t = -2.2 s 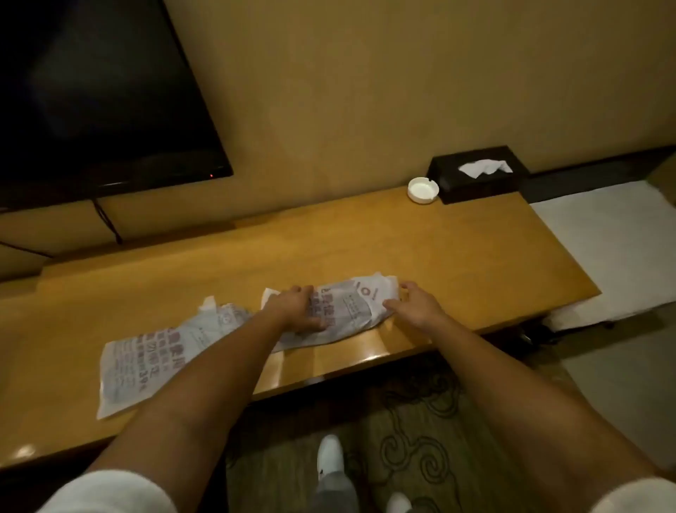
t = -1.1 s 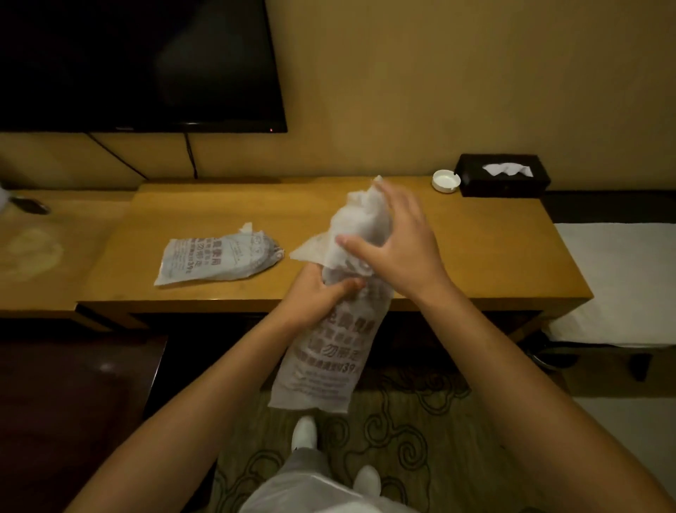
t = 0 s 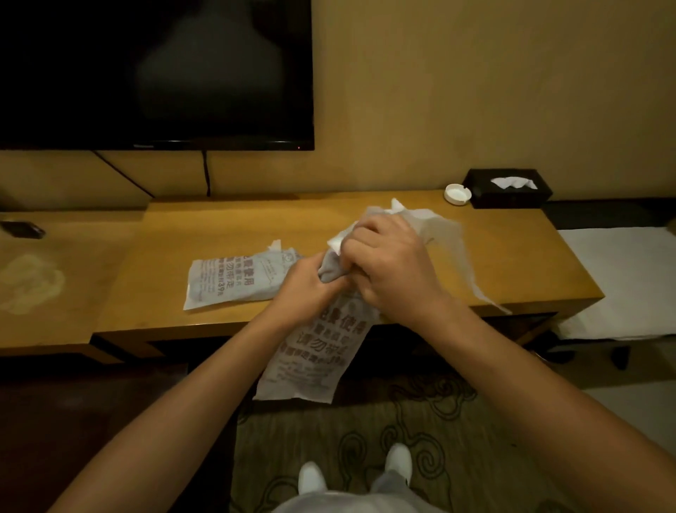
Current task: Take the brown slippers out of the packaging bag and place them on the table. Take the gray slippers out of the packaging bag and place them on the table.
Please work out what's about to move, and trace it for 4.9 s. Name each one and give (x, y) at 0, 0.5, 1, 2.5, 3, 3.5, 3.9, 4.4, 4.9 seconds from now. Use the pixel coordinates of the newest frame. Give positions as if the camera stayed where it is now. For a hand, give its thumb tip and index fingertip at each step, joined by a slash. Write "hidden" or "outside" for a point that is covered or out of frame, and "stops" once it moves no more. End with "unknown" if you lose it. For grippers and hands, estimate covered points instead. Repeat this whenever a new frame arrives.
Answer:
white printed packaging bag: (333, 323) (348, 332) (331, 314) (277, 318) (392, 300) (456, 167) (513, 233) stops
white printed packaging bag: (239, 278) (239, 278) (239, 278) (239, 278) (239, 278) (239, 278) (239, 278) (251, 275) (273, 279)
pair of brown slippers: hidden hidden hidden (403, 203) (358, 253) (377, 203) (361, 238) (359, 245) (377, 285)
left hand: (358, 273)/(352, 270) (373, 306)/(381, 281) (358, 288)/(335, 253) (284, 280)/(273, 256) (355, 238)/(358, 241) (304, 225)/(310, 228) (325, 251)/(325, 259) (264, 284)/(250, 262) (268, 289)/(267, 267)
right hand: (355, 259)/(354, 264) (355, 255)/(345, 256) (351, 244)/(361, 239) (434, 161)/(444, 160) (402, 176)/(374, 195) (481, 207)/(474, 218) (342, 275)/(336, 283) (374, 277)/(391, 256) (315, 281)/(331, 253)

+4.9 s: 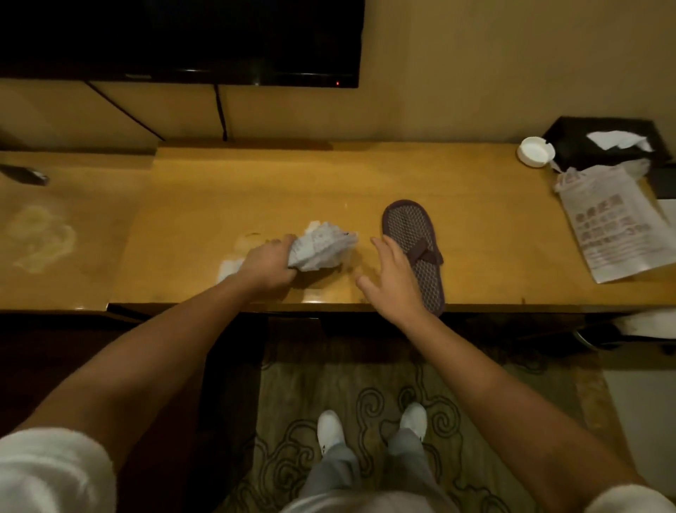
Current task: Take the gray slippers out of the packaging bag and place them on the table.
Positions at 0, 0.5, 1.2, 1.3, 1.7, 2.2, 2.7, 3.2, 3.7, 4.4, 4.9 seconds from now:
white printed packaging bag: (301, 254) (321, 313) (364, 385) (374, 383) (350, 376) (359, 366) (356, 372) (292, 236) (440, 309) (578, 258) (578, 258)
pair of brown slippers: (416, 252) (416, 252) (416, 252) (416, 252) (416, 252) (416, 252) (416, 252) (416, 252) (415, 256) (414, 259) (307, 251)
gray slipper: hidden hidden (414, 268) (416, 273) (373, 238) (426, 261) (442, 255) (425, 302) (368, 282) (308, 293) (215, 354)
left hand: (296, 273)/(295, 243) (315, 278)/(305, 246) (366, 310)/(367, 285) (369, 315)/(364, 267) (349, 280)/(342, 253) (388, 285)/(384, 260) (361, 330)/(356, 303) (328, 245)/(351, 242) (359, 245)/(366, 245) (287, 254)/(289, 253) (164, 318)/(167, 296)
right hand: (354, 273)/(374, 237) (328, 191)/(360, 152) (350, 227)/(358, 243) (371, 224)/(369, 252) (439, 244)/(438, 258) (450, 225)/(433, 222) (487, 167)/(474, 193) (456, 166)/(459, 178) (419, 238)/(407, 237) (389, 284)/(415, 282) (343, 249)/(318, 263)

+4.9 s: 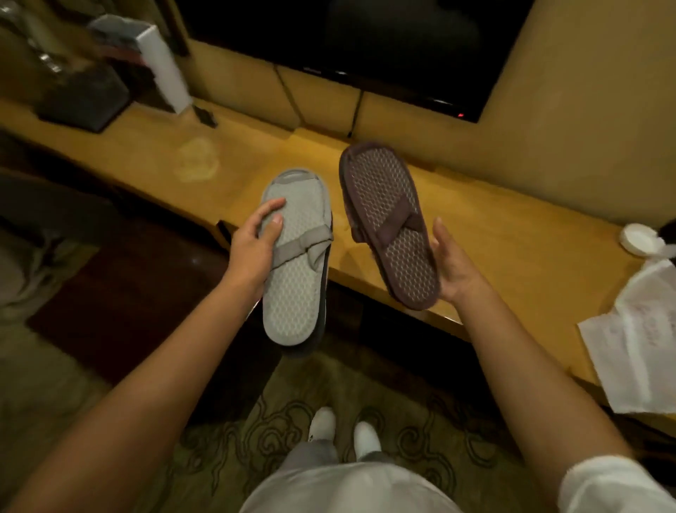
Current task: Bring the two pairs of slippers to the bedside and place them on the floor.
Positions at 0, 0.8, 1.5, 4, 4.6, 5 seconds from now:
pair of brown slippers: (389, 224) outside outside outside outside outside
gray slipper: (297, 257) outside outside outside outside outside
left hand: (281, 214)/(288, 201) outside outside outside outside outside
right hand: (420, 225)/(393, 236) outside outside outside outside outside

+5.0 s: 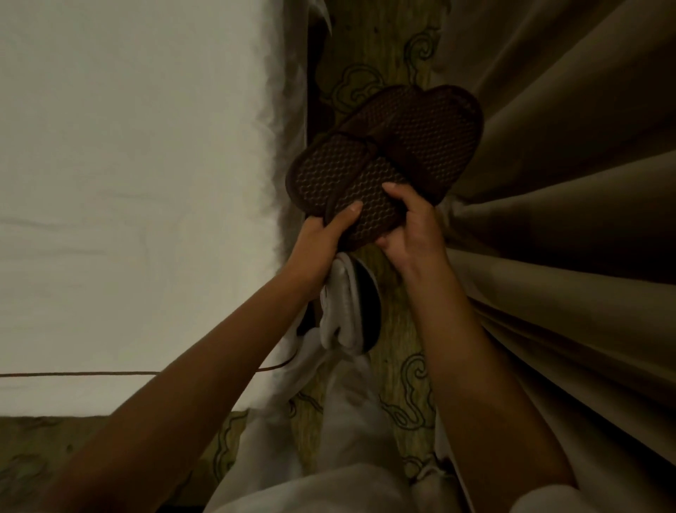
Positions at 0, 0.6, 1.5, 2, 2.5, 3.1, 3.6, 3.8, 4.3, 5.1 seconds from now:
pair of brown slippers: (386, 161) (372, 165) hidden hidden hidden hidden hidden hidden hidden hidden
gray slipper: (338, 303) (304, 293) (47, 380) outside outside outside outside outside outside outside
left hand: (357, 208)/(357, 195) (321, 206)/(331, 227) outside/(3, 296) outside outside outside outside outside outside outside
right hand: (380, 189)/(374, 178) (367, 179)/(368, 177) outside unknown

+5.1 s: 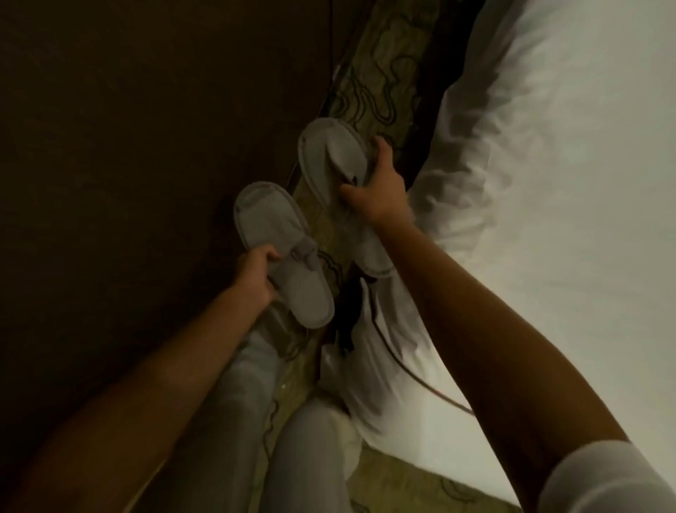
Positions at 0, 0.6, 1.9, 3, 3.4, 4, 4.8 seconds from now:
gray slipper: (285, 253) (325, 218) (349, 205) (337, 204) (337, 204) (336, 203) (344, 258)
gray slipper: (344, 190) (318, 241) (318, 236) (323, 230) (324, 228) (324, 228) (320, 280)
left hand: (280, 256)/(283, 247) (318, 209)/(313, 209) (337, 207)/(353, 192) (327, 212)/(337, 189) (333, 208)/(340, 187) (335, 207)/(340, 186) (343, 238)/(353, 193)
right hand: (340, 186)/(380, 137) (333, 240)/(344, 241) (321, 239)/(321, 245) (314, 231)/(325, 231) (314, 228)/(324, 224) (313, 228)/(331, 222) (368, 246)/(395, 211)

